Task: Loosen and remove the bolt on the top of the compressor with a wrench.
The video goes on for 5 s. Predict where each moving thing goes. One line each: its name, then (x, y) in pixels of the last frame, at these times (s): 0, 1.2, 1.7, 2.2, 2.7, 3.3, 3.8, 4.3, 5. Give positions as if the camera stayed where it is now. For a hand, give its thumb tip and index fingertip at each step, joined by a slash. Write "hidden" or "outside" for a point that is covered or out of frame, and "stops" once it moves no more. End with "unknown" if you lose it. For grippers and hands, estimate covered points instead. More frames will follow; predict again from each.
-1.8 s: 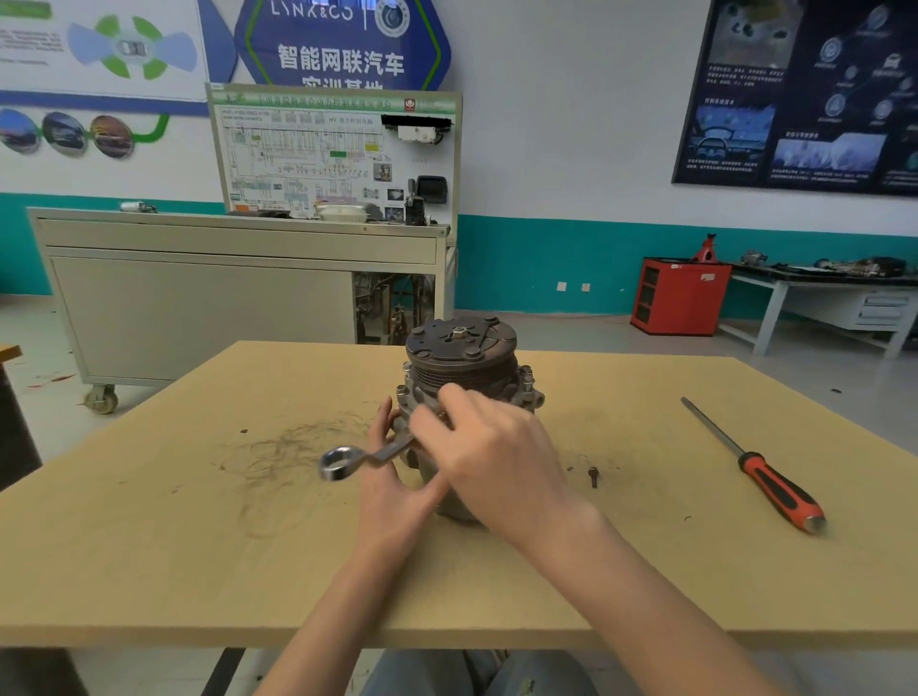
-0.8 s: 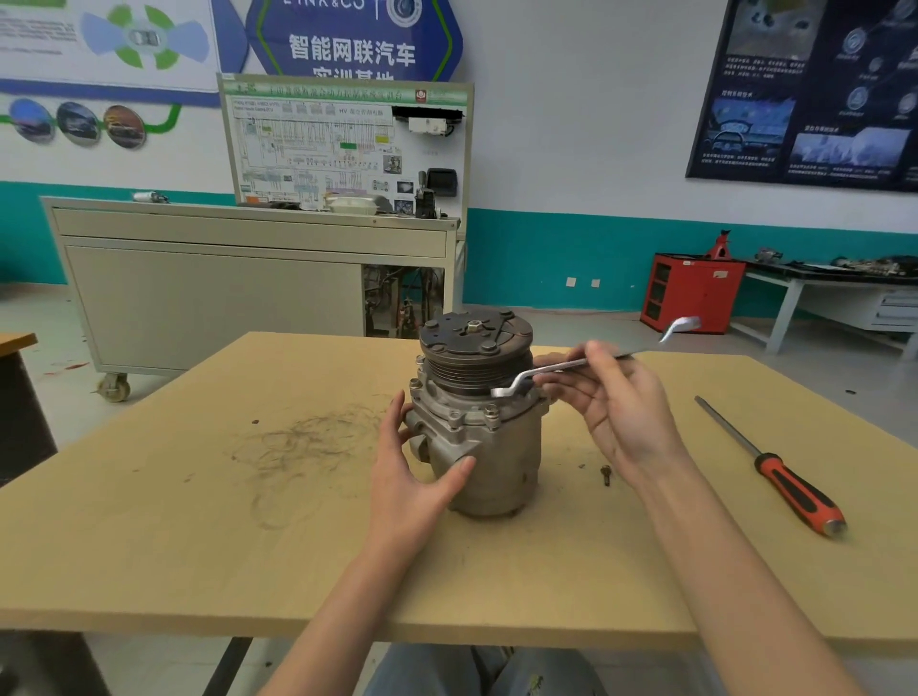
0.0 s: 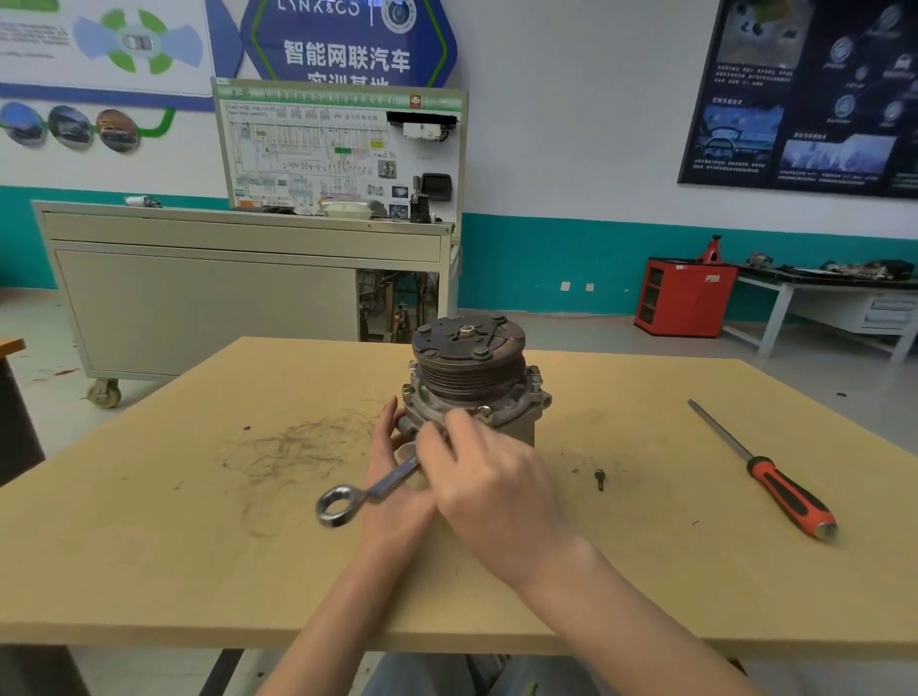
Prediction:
silver offset ring wrench: (409, 466) (607, 365) (501, 423) (695, 376) (590, 383) (614, 401) (645, 332) (536, 381) (466, 430)
small hex bolt: (485, 413) (485, 413) (485, 413) (485, 413) (485, 413) (508, 396) (506, 403) (506, 403) hidden
grey metal compressor with pulley: (470, 405) (472, 420) (502, 406) (508, 412) (489, 415) stops
left hand: (465, 459)/(406, 395) (473, 459)/(404, 390) (514, 426)/(438, 356) (509, 426)/(438, 349) (482, 442)/(426, 372) stops
right hand: (446, 430)/(436, 434) (570, 353)/(550, 360) (500, 414)/(504, 394) (674, 346)/(650, 342) (553, 367)/(540, 371) (575, 383)/(556, 393) (621, 316)/(598, 332) (504, 382)/(513, 376) (484, 393)/(488, 406)

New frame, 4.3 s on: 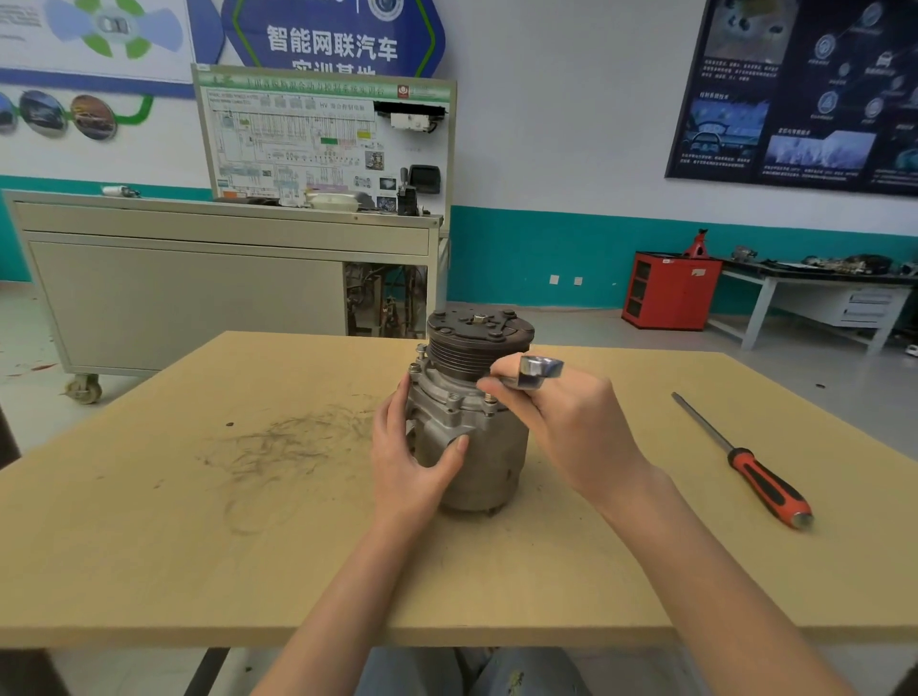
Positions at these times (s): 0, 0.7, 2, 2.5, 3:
silver offset ring wrench: (519, 376) (449, 426) hidden (388, 388) (567, 412)
right hand: (487, 377)/(497, 371) (467, 389)/(471, 401) unknown

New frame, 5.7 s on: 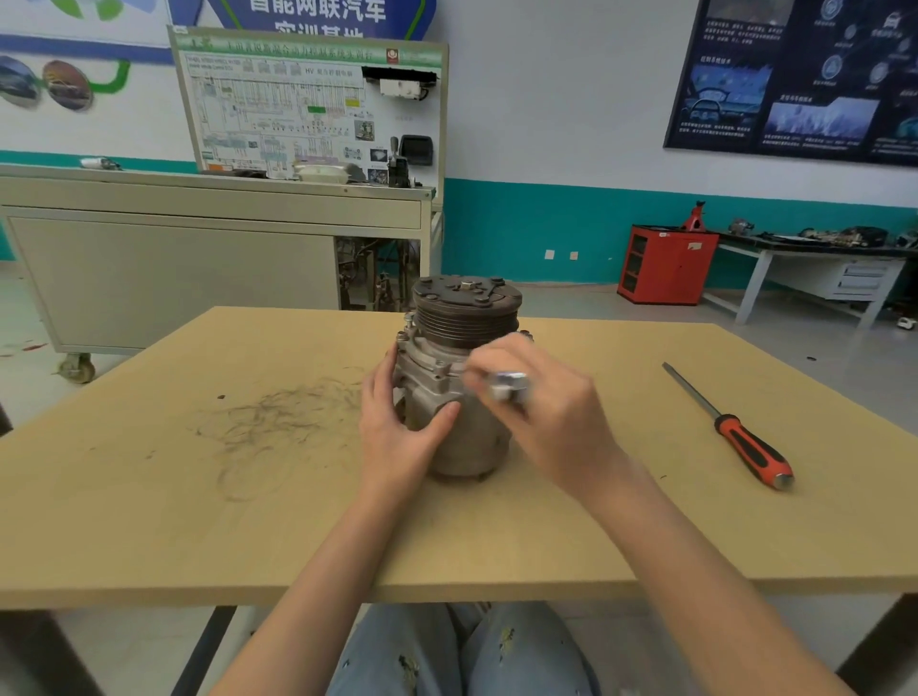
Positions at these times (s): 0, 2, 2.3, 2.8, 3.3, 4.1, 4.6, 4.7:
silver offset ring wrench: (495, 385) (576, 354) (557, 328) (585, 302) (417, 367) (565, 375) (601, 292) (572, 288)
right hand: (461, 374)/(465, 368) (550, 331)/(522, 348) (560, 317)/(543, 323) (569, 292)/(550, 299) (456, 351)/(451, 357) (517, 347)/(496, 354) (569, 284)/(548, 300) (530, 290)/(519, 304)

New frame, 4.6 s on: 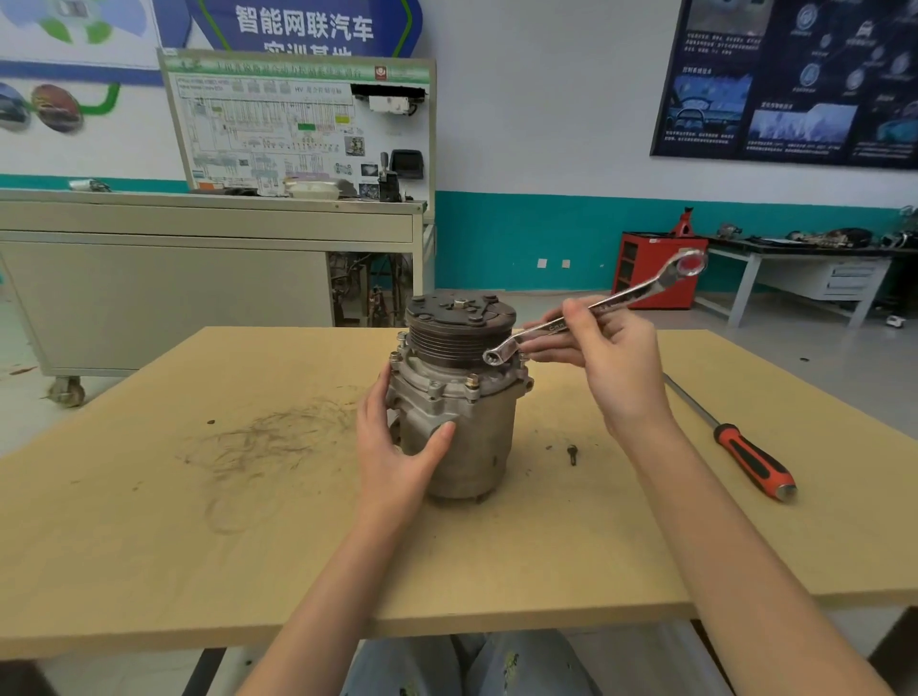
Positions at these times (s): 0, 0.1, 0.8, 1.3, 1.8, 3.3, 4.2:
silver offset ring wrench: (594, 309) (564, 307) (445, 402) (562, 324) (427, 361) (406, 400) (553, 352)
right hand: (561, 301)/(541, 318) (522, 310)/(511, 324) (454, 380)/(451, 383) (553, 311)/(529, 323) (440, 370)/(453, 367) (423, 373)/(431, 372) (545, 343)/(537, 339)

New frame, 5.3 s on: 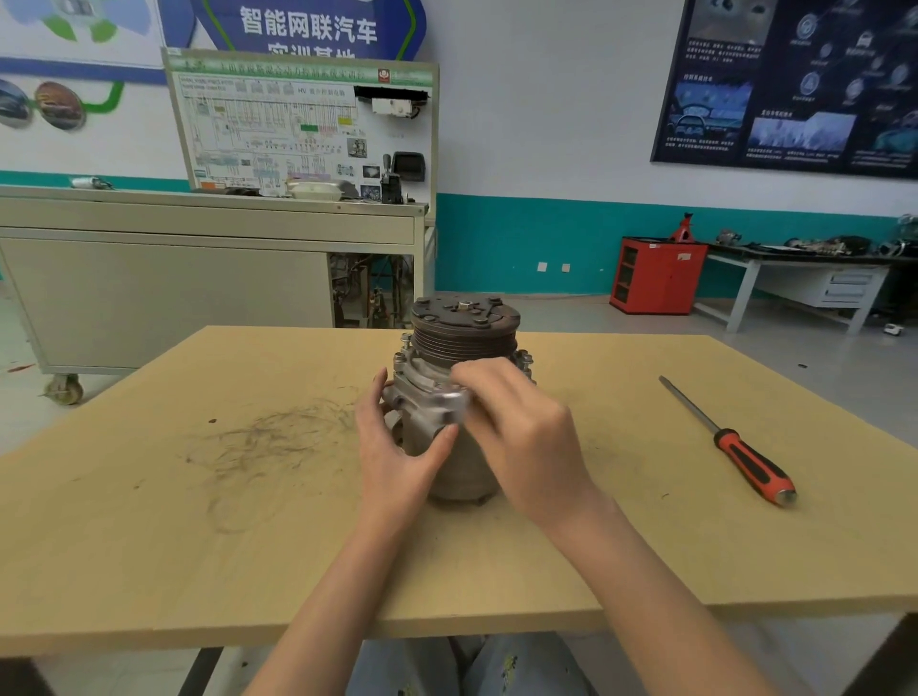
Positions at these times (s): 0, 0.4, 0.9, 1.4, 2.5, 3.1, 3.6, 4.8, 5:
silver offset ring wrench: (456, 399) (555, 335) (520, 370) (469, 420) (470, 337) (580, 382) (599, 317) (464, 405) (585, 362)
right hand: (457, 385)/(454, 375) (552, 322)/(527, 336) (486, 369)/(489, 359) (459, 393)/(467, 381) (449, 352)/(475, 360) (539, 352)/(513, 367) (554, 302)/(538, 324) (461, 388)/(458, 382) (534, 348)/(513, 352)

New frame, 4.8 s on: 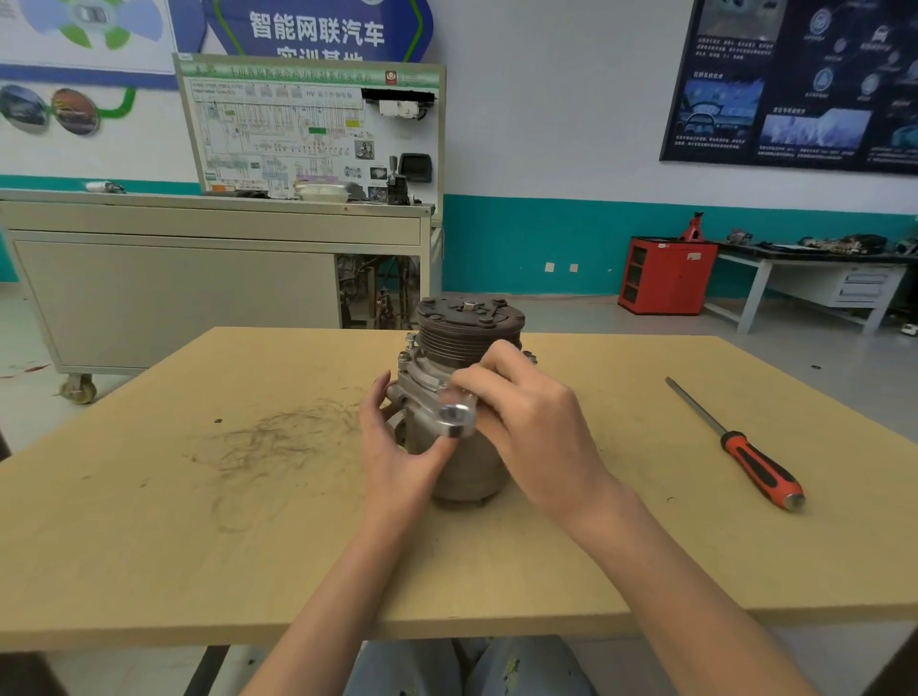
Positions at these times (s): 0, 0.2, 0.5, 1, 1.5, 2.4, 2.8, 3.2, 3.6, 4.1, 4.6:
silver offset ring wrench: (462, 406) (584, 363) (560, 345) (419, 365) (575, 383) (444, 365) (575, 296) (497, 380) (614, 367) (592, 430) (564, 381)
small hex bolt: (478, 387) (478, 387) (477, 386) (477, 384) (477, 382) (481, 381) (483, 381) (536, 388) (580, 393) (575, 460) (556, 453)
right hand: (458, 390)/(456, 383) (533, 349)/(511, 354) (554, 331)/(533, 337) (442, 379)/(449, 368) (522, 360)/(500, 374) (462, 379)/(467, 368) (548, 316)/(533, 326) (469, 370)/(483, 352) (578, 374)/(582, 381) (577, 447)/(596, 443) (528, 358)/(526, 381)

